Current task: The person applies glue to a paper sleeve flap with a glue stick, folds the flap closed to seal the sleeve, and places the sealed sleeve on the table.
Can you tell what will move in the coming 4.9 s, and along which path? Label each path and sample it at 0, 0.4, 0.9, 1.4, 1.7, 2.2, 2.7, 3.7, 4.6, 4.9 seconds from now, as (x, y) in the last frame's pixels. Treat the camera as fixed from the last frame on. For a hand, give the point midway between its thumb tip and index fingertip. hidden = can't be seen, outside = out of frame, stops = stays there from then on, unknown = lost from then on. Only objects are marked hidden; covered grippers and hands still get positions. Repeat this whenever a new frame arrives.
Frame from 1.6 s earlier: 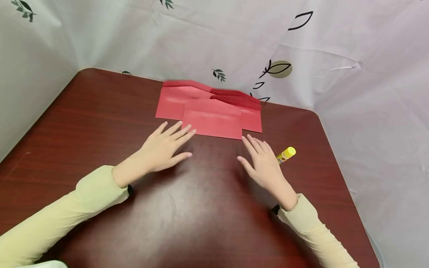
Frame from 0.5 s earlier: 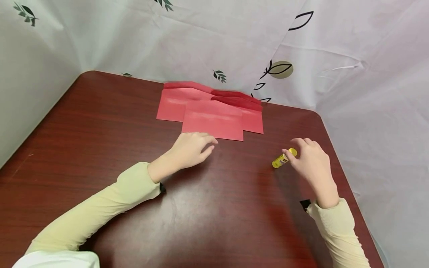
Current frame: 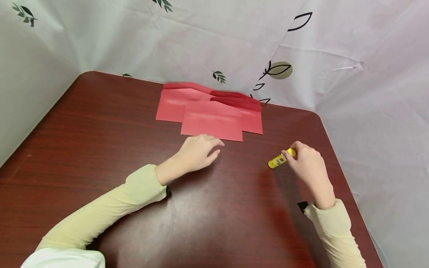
yellow glue stick: (279, 160) (255, 153) (224, 157) (223, 152) (227, 153) (229, 155) (223, 159) (223, 164) (220, 165) (219, 168)
yellow glue stick cap: (291, 153) (268, 148) (238, 151) (237, 152) (240, 154) (243, 156) (237, 162) (235, 166) (237, 166) (238, 170)
left hand: (218, 148) (227, 151) (228, 156) (225, 155) (227, 156) (228, 159) (222, 163) (218, 169) (216, 170) (216, 174)
right hand: (287, 154) (264, 148) (232, 152) (229, 154) (232, 156) (235, 158) (227, 165) (232, 166) (226, 172) (228, 175)

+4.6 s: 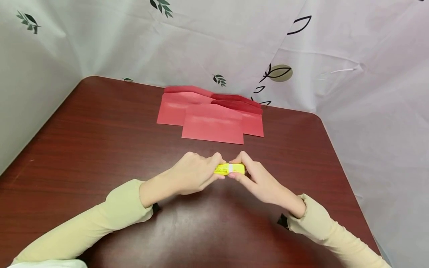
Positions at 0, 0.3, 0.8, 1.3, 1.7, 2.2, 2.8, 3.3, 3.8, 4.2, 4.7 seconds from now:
yellow glue stick: (222, 169) (221, 173) (220, 174) (221, 177) (220, 168) (219, 168) (220, 164) (220, 165) (220, 165) (220, 161) (213, 150)
yellow glue stick cap: (239, 169) (239, 173) (239, 175) (239, 178) (238, 170) (238, 169) (238, 167) (239, 166) (241, 167) (242, 163) (254, 154)
left hand: (217, 173) (218, 177) (218, 179) (218, 181) (219, 172) (219, 173) (219, 169) (218, 170) (218, 169) (218, 164) (211, 153)
right hand: (227, 175) (229, 178) (232, 182) (231, 184) (229, 177) (230, 175) (232, 171) (234, 171) (234, 171) (236, 165) (250, 157)

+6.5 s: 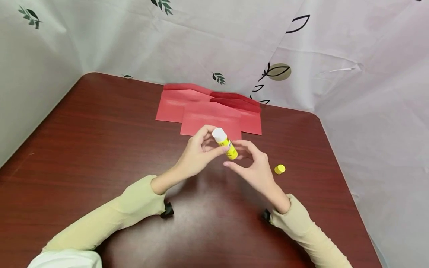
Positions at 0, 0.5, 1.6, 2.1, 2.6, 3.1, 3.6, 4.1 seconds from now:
yellow glue stick: (226, 144) (224, 138) (222, 141) (222, 138) (221, 140) (220, 140) (219, 138) (224, 137)
left hand: (222, 143) (219, 134) (217, 142) (218, 139) (218, 141) (218, 141) (217, 140) (212, 130)
right hand: (226, 154) (229, 148) (230, 148) (228, 148) (227, 149) (227, 149) (228, 143) (234, 144)

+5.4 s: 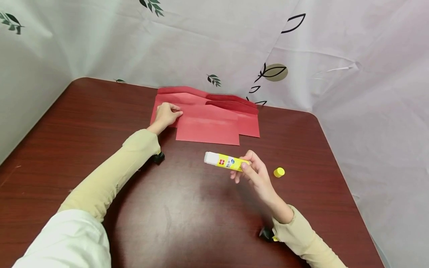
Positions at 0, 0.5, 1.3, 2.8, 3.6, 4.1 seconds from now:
yellow glue stick: (227, 162) (228, 161) (246, 163) (245, 155) (198, 151) (182, 152)
red paper envelope: (208, 127) (207, 123) (206, 143) (212, 173) stops
left hand: (176, 109) (175, 106) (172, 125) (193, 179) (195, 201) (195, 202)
right hand: (239, 165) (241, 164) (253, 159) (250, 150) (189, 152) (172, 153)

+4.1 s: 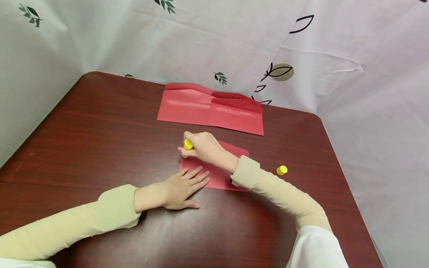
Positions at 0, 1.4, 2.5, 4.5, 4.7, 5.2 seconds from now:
yellow glue stick: (188, 146) (210, 150) (240, 155) (240, 155) (236, 155) (227, 154)
right hand: (179, 147) (204, 150) (235, 156) (234, 155) (230, 155) (221, 154)

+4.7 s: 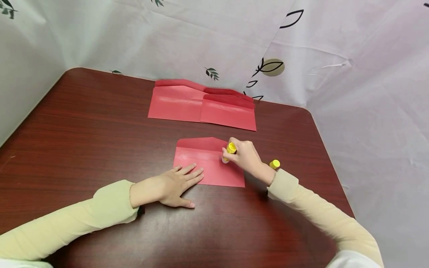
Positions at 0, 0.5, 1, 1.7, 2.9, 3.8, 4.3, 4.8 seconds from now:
yellow glue stick: (230, 151) (221, 151) (211, 149) (226, 120) (225, 139) (222, 146) (221, 146) (218, 145)
right hand: (224, 151) (215, 151) (204, 150) (224, 120) (222, 139) (215, 147) stops

